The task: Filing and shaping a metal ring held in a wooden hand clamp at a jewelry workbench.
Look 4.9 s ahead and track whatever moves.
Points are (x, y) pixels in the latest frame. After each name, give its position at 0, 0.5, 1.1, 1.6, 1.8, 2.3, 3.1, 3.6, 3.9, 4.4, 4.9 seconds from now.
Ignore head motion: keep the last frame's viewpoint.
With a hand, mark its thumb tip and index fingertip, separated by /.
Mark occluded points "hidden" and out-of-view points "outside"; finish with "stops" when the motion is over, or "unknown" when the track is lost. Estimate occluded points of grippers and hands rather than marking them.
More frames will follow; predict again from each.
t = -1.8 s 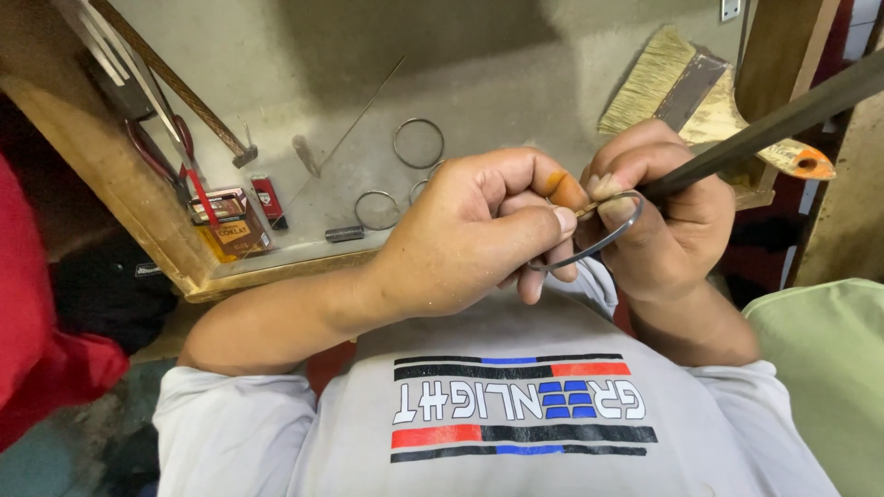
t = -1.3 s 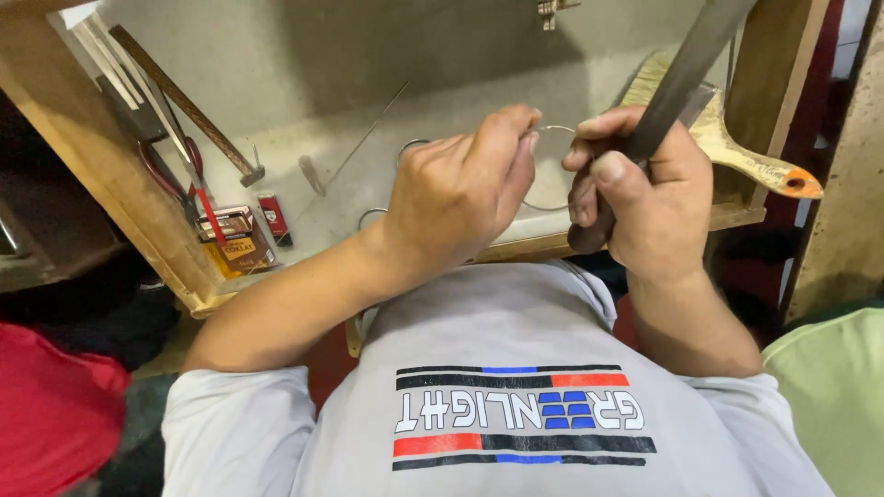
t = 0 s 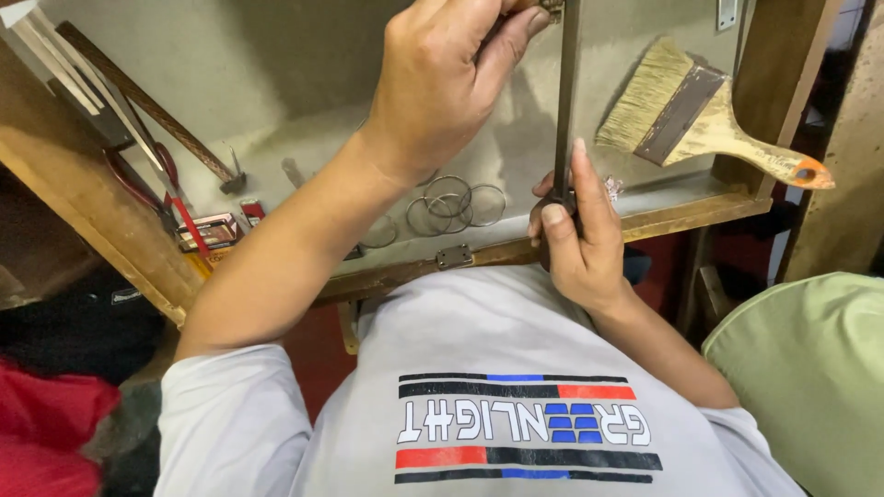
long dark metal file: (566, 83) (565, 69) (568, 49) (568, 46) (563, 63) (565, 61) (702, 54) (764, 106) (717, 104) (687, 103) (689, 109)
thin metal bangle ring: hidden hidden hidden hidden hidden hidden hidden (583, 165) (563, 208) (560, 214) (559, 216)
left hand: (537, 12)/(519, 27) (534, 13)/(519, 28) (531, 14)/(521, 29) (527, 13)/(519, 33) (534, 14)/(519, 32) (533, 14)/(521, 29) (540, 15)/(518, 33) (554, 182)/(562, 171) (539, 221)/(548, 216) (540, 225)/(551, 226) (542, 227)/(553, 226)
right hand: (555, 206)/(580, 149) (561, 156)/(583, 95) (563, 115)/(590, 48) (563, 108)/(590, 40) (559, 132)/(583, 68) (560, 133)/(583, 67) (667, 111)/(690, 30) (643, 180)/(652, 143) (586, 203)/(589, 188) (573, 204)/(580, 204) (574, 208)/(580, 209)

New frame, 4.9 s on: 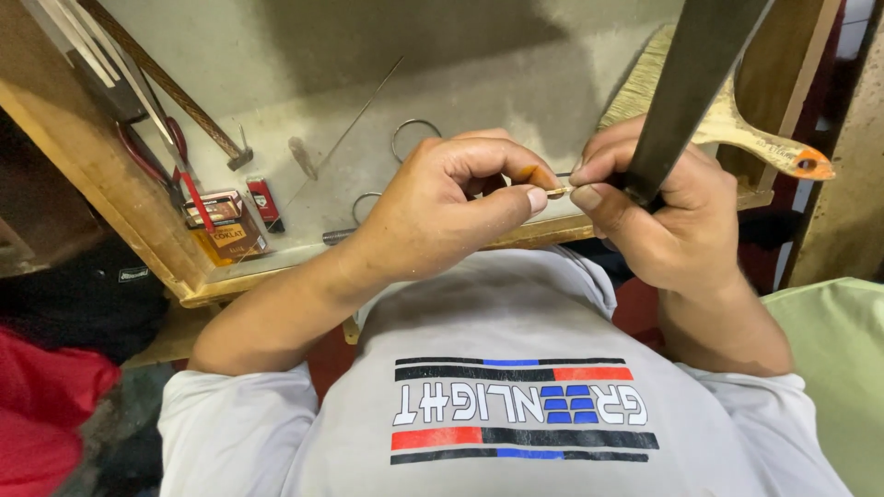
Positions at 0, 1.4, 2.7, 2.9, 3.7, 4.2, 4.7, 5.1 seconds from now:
long dark metal file: (691, 80) (670, 66) (711, 71) (717, 71) (739, 83) (754, 112) (759, 132) (757, 137)
thin metal bangle ring: (561, 186) (560, 181) (564, 192) (564, 192) (574, 204) (587, 233) (593, 240) (589, 243)
left hand: (543, 195)/(554, 194) (545, 181)/(554, 183) (537, 189)/(543, 197) (540, 190)/(546, 196) (552, 203)/(554, 206) (560, 222)/(568, 223) (565, 228)/(570, 225) (564, 233)/(567, 229)
right hand: (576, 182)/(582, 181) (576, 167)/(582, 170) (584, 158)/(573, 151) (585, 161)/(573, 150) (596, 171)/(583, 163) (602, 189)/(589, 186) (610, 199)/(596, 191) (609, 201)/(597, 195)

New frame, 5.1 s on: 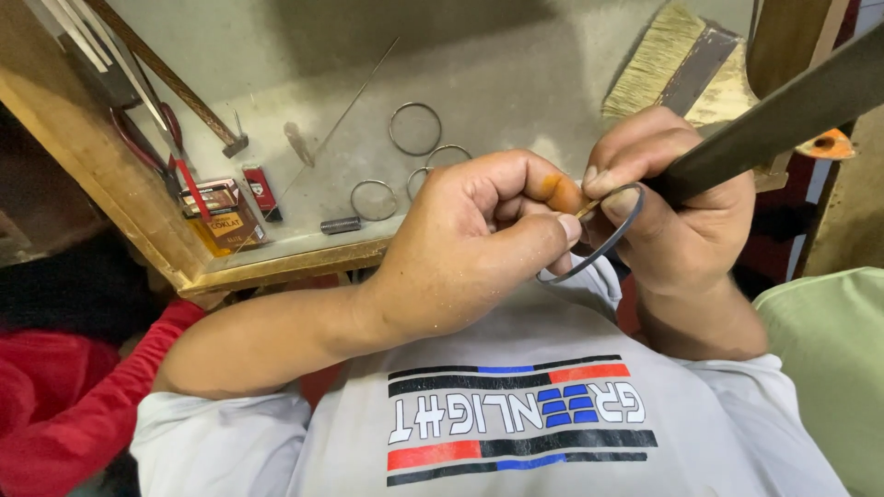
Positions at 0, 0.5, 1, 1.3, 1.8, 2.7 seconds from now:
long dark metal file: (776, 121) (771, 122) (770, 125) (764, 109) (746, 97) (761, 108)
thin metal bangle ring: (594, 235) (586, 231) (584, 231) (593, 232) (581, 222) (584, 221)
left hand: (568, 224)/(571, 220) (568, 223)/(569, 221) (566, 223)/(570, 223) (561, 218)/(564, 215) (552, 207)/(560, 209) (555, 204)/(563, 205)
right hand: (616, 191)/(604, 184) (608, 196)/(597, 186) (609, 198)/(597, 189) (606, 190)/(589, 186) (595, 180)/(579, 180) (600, 180)/(590, 175)

